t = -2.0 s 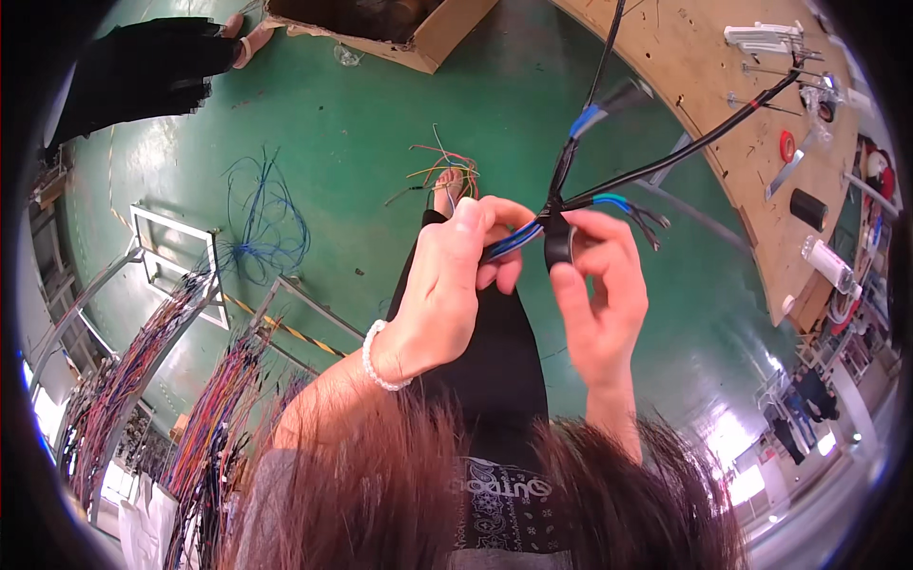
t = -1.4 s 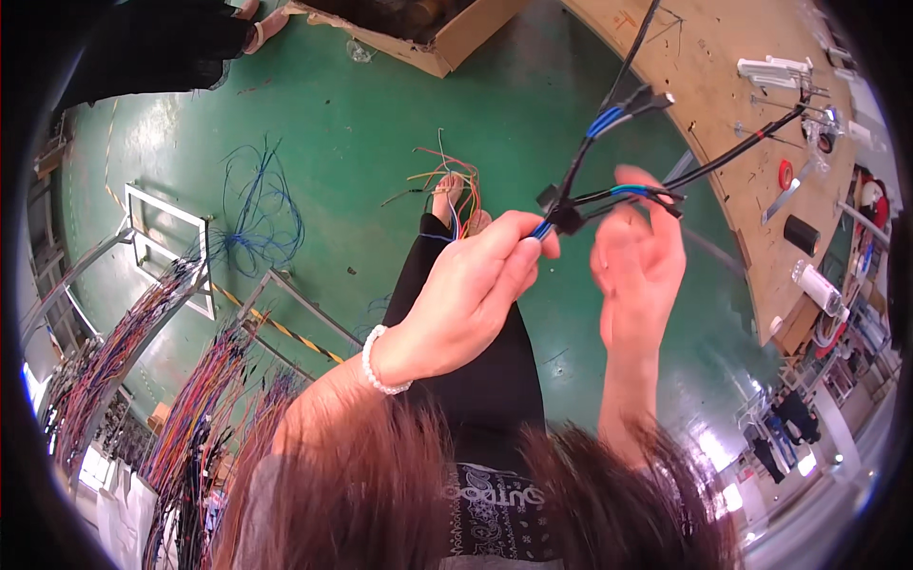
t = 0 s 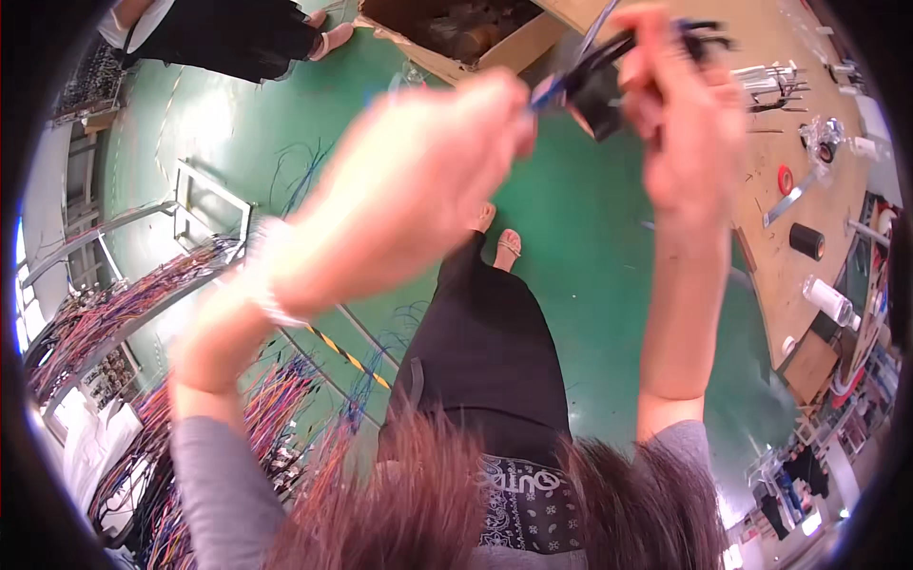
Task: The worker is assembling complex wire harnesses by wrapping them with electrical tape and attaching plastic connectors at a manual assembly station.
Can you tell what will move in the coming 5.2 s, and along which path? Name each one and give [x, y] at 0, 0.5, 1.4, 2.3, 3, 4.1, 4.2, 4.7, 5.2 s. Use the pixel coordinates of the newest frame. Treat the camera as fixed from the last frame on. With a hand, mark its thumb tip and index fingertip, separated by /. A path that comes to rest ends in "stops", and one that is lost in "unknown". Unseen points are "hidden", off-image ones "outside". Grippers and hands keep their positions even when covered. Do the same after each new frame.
black electrical tape roll: [596, 108] [540, 143] [539, 186] [501, 157] [515, 175] [513, 192] [501, 195] [505, 197] [497, 195]
black taped wire harness with blue branches: [553, 94] [530, 162] [531, 171] [522, 206] [529, 215] [539, 201] [514, 213] [552, 198] [516, 225]
left hand: [508, 131]/[503, 124] [520, 184]/[530, 205] [510, 198]/[511, 201] [516, 233]/[517, 227] [518, 246]/[513, 239] [508, 239]/[505, 241] [500, 230]/[502, 239] [505, 258]/[505, 243] [491, 238]/[492, 234]
right hand: [643, 14]/[605, 29] [562, 75]/[553, 91] [542, 184]/[537, 194] [522, 151]/[540, 145] [535, 167]/[526, 166] [506, 203]/[529, 174] [515, 198]/[512, 174] [506, 218]/[535, 205] [505, 244]/[509, 219]

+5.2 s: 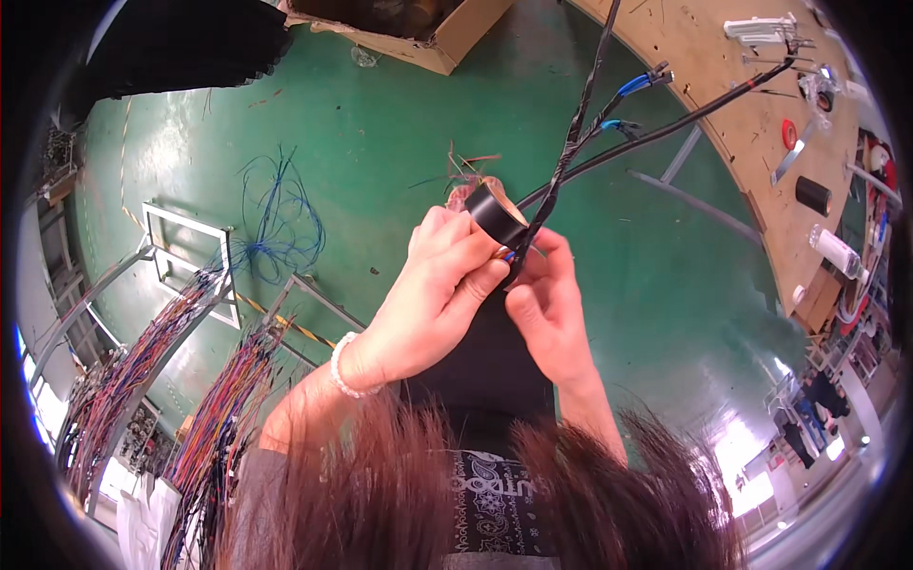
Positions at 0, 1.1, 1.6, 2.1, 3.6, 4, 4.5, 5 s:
black electrical tape roll: [495, 215] [500, 202] [548, 280] [549, 297] [512, 277] [550, 294] [559, 225] [534, 223]
black taped wire harness with blue branches: [522, 249] [502, 250] [517, 253] [523, 257] [497, 257] [511, 265] [524, 266] [507, 268]
left hand: [496, 270]/[495, 264] [493, 262]/[496, 291] [496, 255]/[495, 295] [512, 267]/[518, 273] [480, 270]/[490, 305] [498, 287]/[496, 271] [506, 290]/[508, 276] [495, 285]/[491, 286]
right hand: [515, 282]/[512, 241] [598, 194]/[561, 191] [550, 281]/[549, 248] [539, 307]/[557, 270] [512, 297]/[506, 279] [547, 330]/[558, 290] [588, 224]/[558, 232] [542, 243]/[530, 235]

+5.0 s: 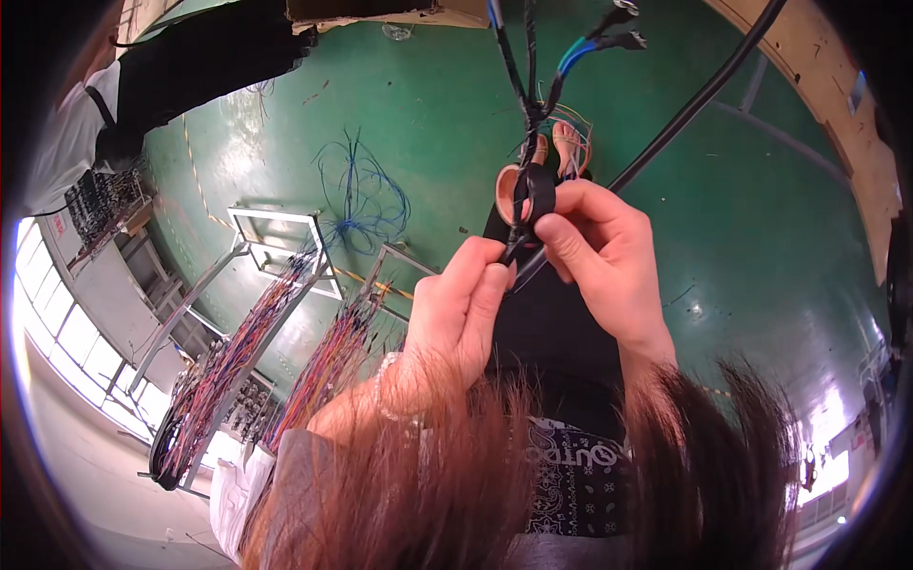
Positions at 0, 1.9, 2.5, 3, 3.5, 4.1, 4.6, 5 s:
black electrical tape roll: [525, 195] [554, 168] [542, 183] [586, 183] [551, 190] [522, 223] [530, 207] [498, 195]
black taped wire harness with blue branches: [514, 245] [535, 238] [541, 232] [543, 228] [541, 242] [528, 192] [521, 168] [496, 182]
left hand: [497, 267]/[501, 264] [522, 251]/[511, 273] [530, 240]/[539, 282] [529, 242]/[538, 275] [525, 249]/[530, 289] [507, 238]/[485, 250] [500, 244]/[493, 229] [502, 203]/[495, 241]
right hand: [533, 218]/[525, 208] [559, 196]/[570, 182] [547, 218]/[552, 145] [544, 232]/[611, 144] [524, 226]/[530, 174] [514, 250]/[514, 257] [543, 253]/[551, 234] [501, 127]/[541, 124]

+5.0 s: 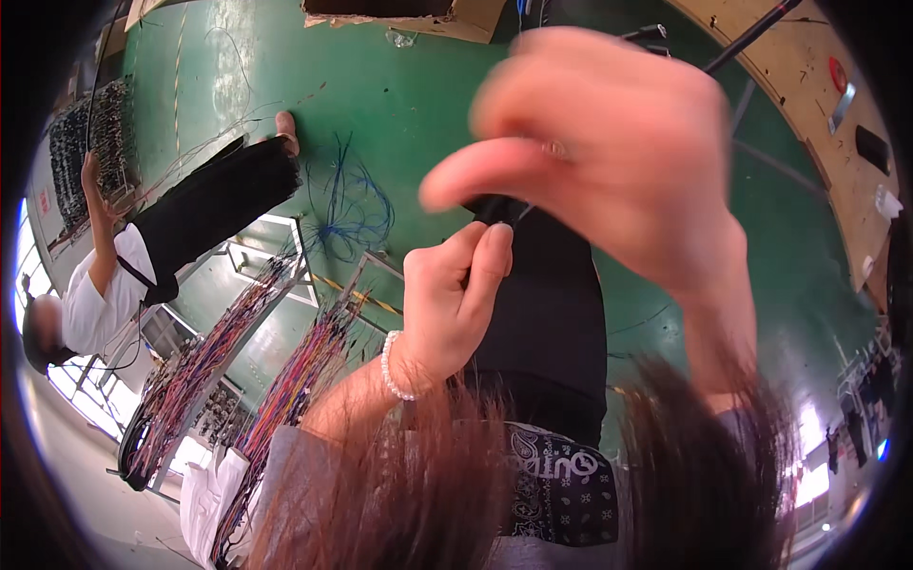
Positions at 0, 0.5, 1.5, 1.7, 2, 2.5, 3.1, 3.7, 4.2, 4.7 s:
black electrical tape roll: [500, 231] [468, 217] [520, 180] [495, 188] [537, 188] hidden hidden hidden outside outside
black taped wire harness with blue branches: [496, 214] [516, 221] [506, 240] [503, 234] [520, 241] [498, 235] [499, 226] [489, 205] [463, 155] [684, 200]
left hand: [502, 236]/[491, 270] [495, 228]/[501, 301] [501, 251]/[495, 252] [499, 250]/[493, 275] [501, 240]/[504, 297] [483, 244]/[480, 293] [505, 249]/[486, 267] [478, 236]/[460, 258] [424, 149]/[421, 201] [418, 269]/[439, 284]
right hand: [521, 175]/[554, 171] [503, 224]/[471, 174] [532, 167]/[535, 179] [558, 178]/[562, 195] [588, 205]/[548, 126] [498, 265]/[490, 196] [556, 325]/[550, 337] outside unknown

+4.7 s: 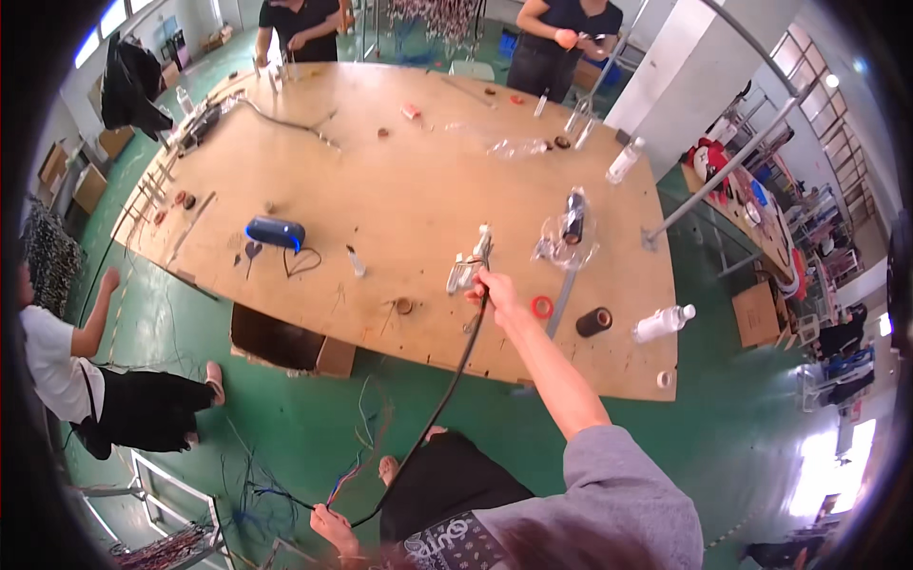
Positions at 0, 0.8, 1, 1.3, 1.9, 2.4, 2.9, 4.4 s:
black taped wire harness with blue branches: [421, 435] outside hidden hidden hidden hidden hidden hidden
right hand: [485, 257]/[477, 271] [344, 554]/[334, 551] outside unknown

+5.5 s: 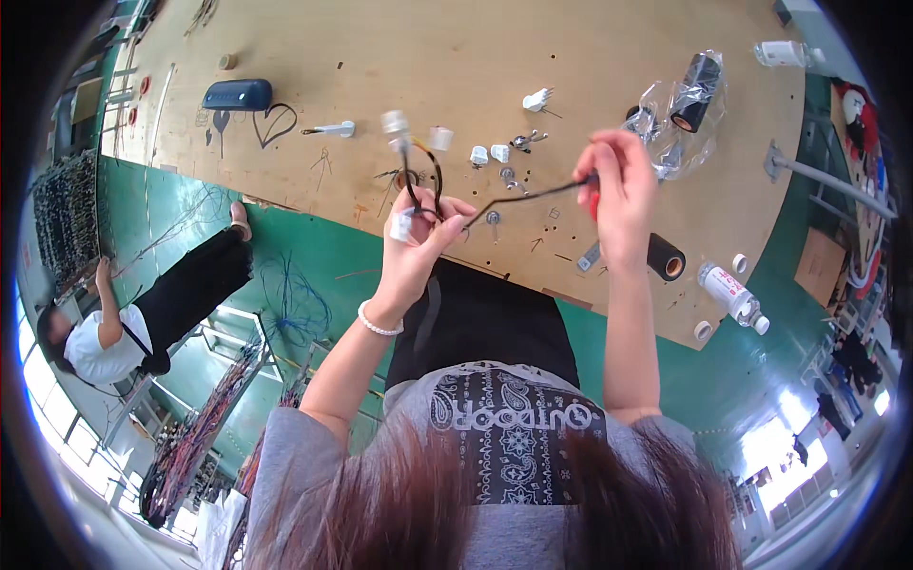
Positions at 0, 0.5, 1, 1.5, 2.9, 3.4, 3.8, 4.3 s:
wire harness with white connectors: [445, 214] [493, 201] [483, 187] [487, 184] [474, 154] [469, 177] [505, 213] [510, 206]
left hand: [463, 222]/[440, 211] [504, 198]/[506, 194] [498, 177]/[503, 183] [501, 179]/[505, 183] [494, 103]/[493, 101] [489, 174]/[496, 155] [514, 217]/[529, 227] [527, 205]/[516, 188]
right hand: [595, 144]/[584, 140] [566, 109]/[561, 102] [555, 89]/[551, 66] [549, 100]/[544, 74] [574, 119]/[579, 107] [489, 160]/[498, 144] [550, 156]/[545, 142] [546, 128]/[559, 125]

